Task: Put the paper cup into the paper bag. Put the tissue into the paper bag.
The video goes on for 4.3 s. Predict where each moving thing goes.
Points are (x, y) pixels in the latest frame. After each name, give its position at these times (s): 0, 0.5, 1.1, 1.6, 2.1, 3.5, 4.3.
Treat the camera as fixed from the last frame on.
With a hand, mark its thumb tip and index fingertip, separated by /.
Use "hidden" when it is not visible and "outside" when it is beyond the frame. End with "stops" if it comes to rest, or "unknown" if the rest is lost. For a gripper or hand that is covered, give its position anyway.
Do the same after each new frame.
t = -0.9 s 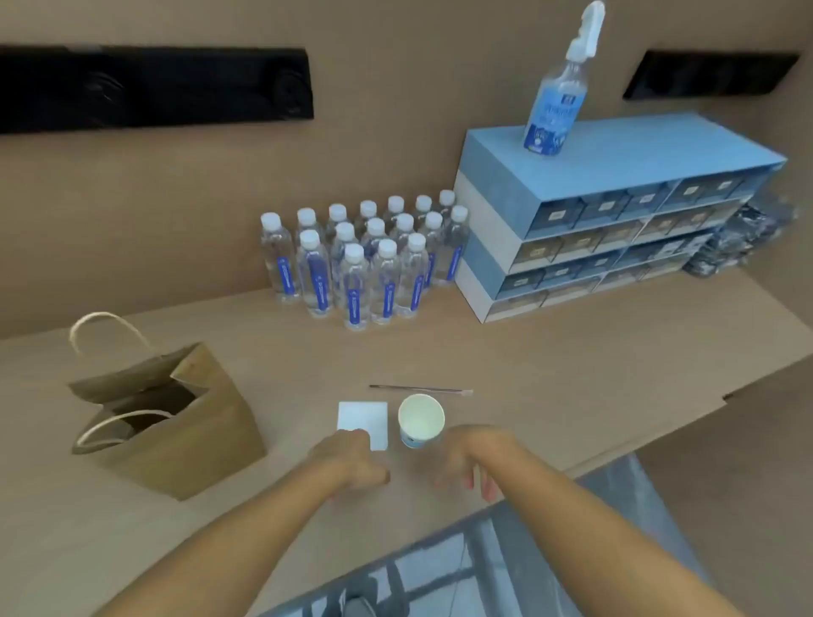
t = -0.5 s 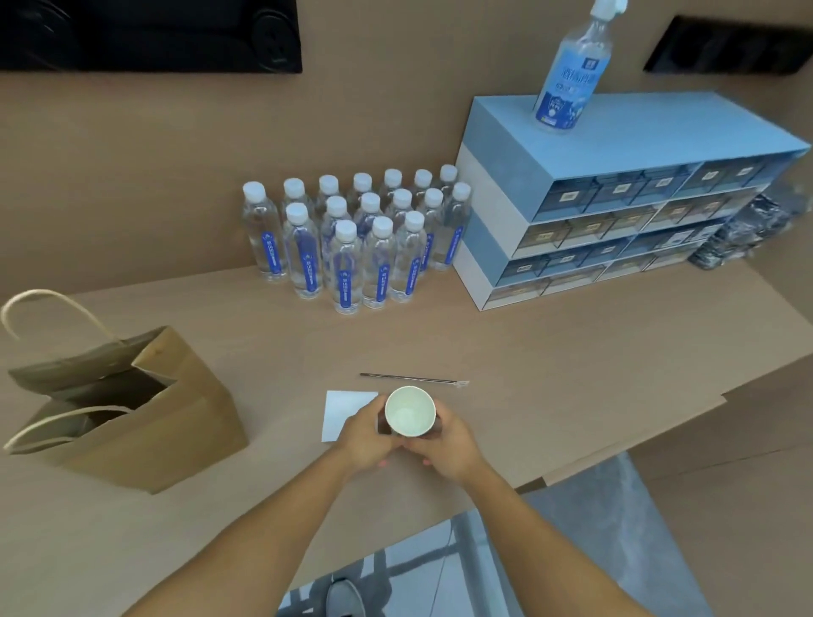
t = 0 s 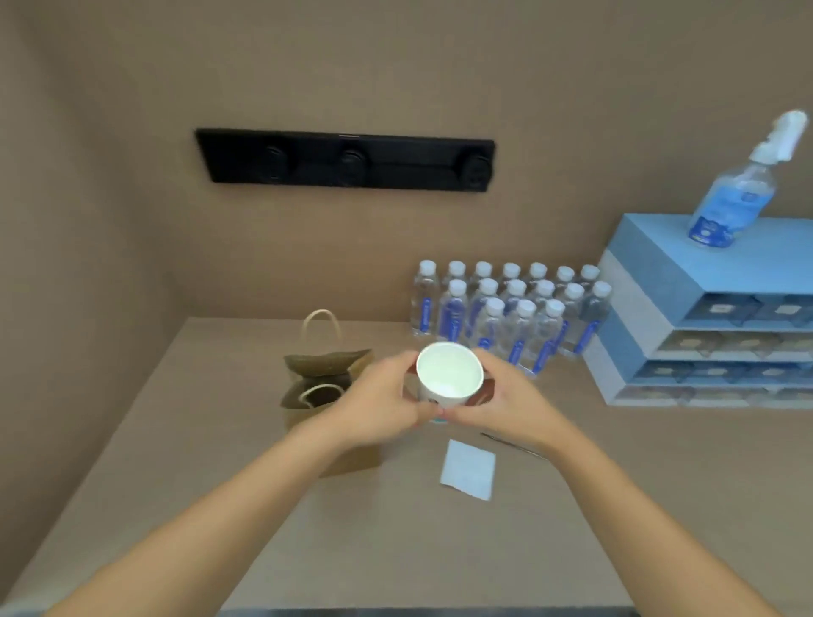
white paper cup: (448, 377) (321, 330) (323, 376) (315, 408) hidden (328, 420) (328, 420)
white folded tissue: (467, 469) (467, 469) (467, 469) (467, 469) hidden (462, 471) (309, 371)
brown paper bag with handles: (330, 410) (330, 410) (333, 428) (332, 428) (326, 406) (342, 412) (342, 412)
left hand: (439, 409)/(437, 362) (319, 359)/(320, 327) (294, 397)/(284, 380) (279, 391)/(279, 405) (280, 396)/(270, 415) (285, 496)/(260, 481) (278, 483)/(252, 472)
right hand: (436, 413)/(442, 358) (321, 360)/(304, 302) (330, 397)/(331, 357) (332, 401)/(331, 397) (314, 418)/(323, 423) (465, 471)/(468, 456) (347, 367)/(335, 373)

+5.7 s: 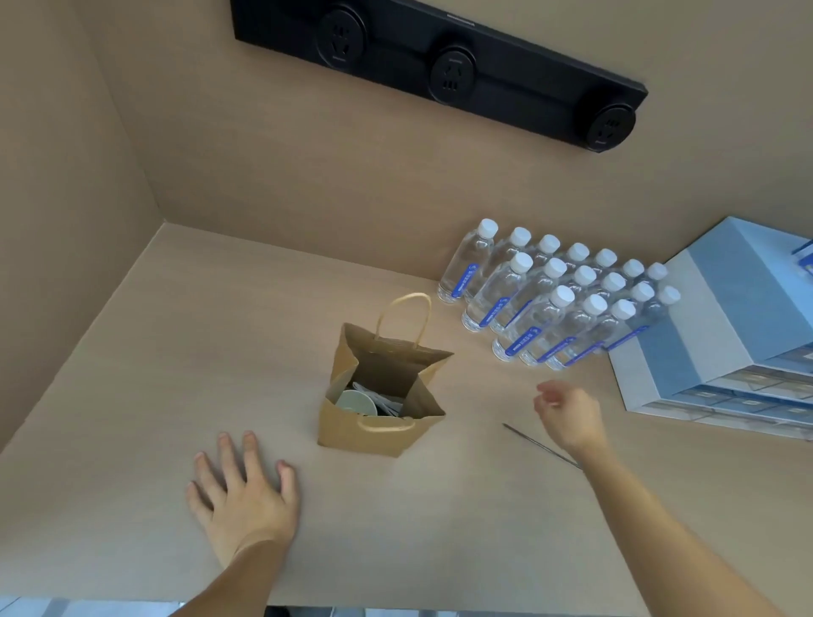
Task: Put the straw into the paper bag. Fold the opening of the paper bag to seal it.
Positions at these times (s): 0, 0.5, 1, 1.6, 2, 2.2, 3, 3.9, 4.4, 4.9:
thin dark wrapped straw: (542, 445) (505, 436) (508, 352) (412, 384) (370, 389) (370, 389) hidden hidden hidden hidden
brown paper bag with handles: (377, 397) (377, 397) (377, 397) (377, 397) (377, 397) (382, 401) (381, 409) (376, 389) (376, 306) (381, 298)
left hand: (281, 466)/(248, 442) (278, 465)/(246, 445) (281, 464)/(248, 441) (279, 462)/(244, 439) (284, 447)/(263, 412) (336, 413)/(352, 372) (334, 385)/(352, 388) (353, 366)/(354, 354) (346, 275)/(352, 274) (360, 255)/(357, 238)
right hand: (543, 402)/(535, 394) (516, 447)/(517, 447) (538, 329)/(539, 333) (421, 386)/(417, 376) (471, 429)/(462, 398) (417, 436)/(412, 396) (427, 392)/(423, 376) (402, 376)/(410, 380) (416, 291)/(408, 290) (436, 291)/(412, 282)

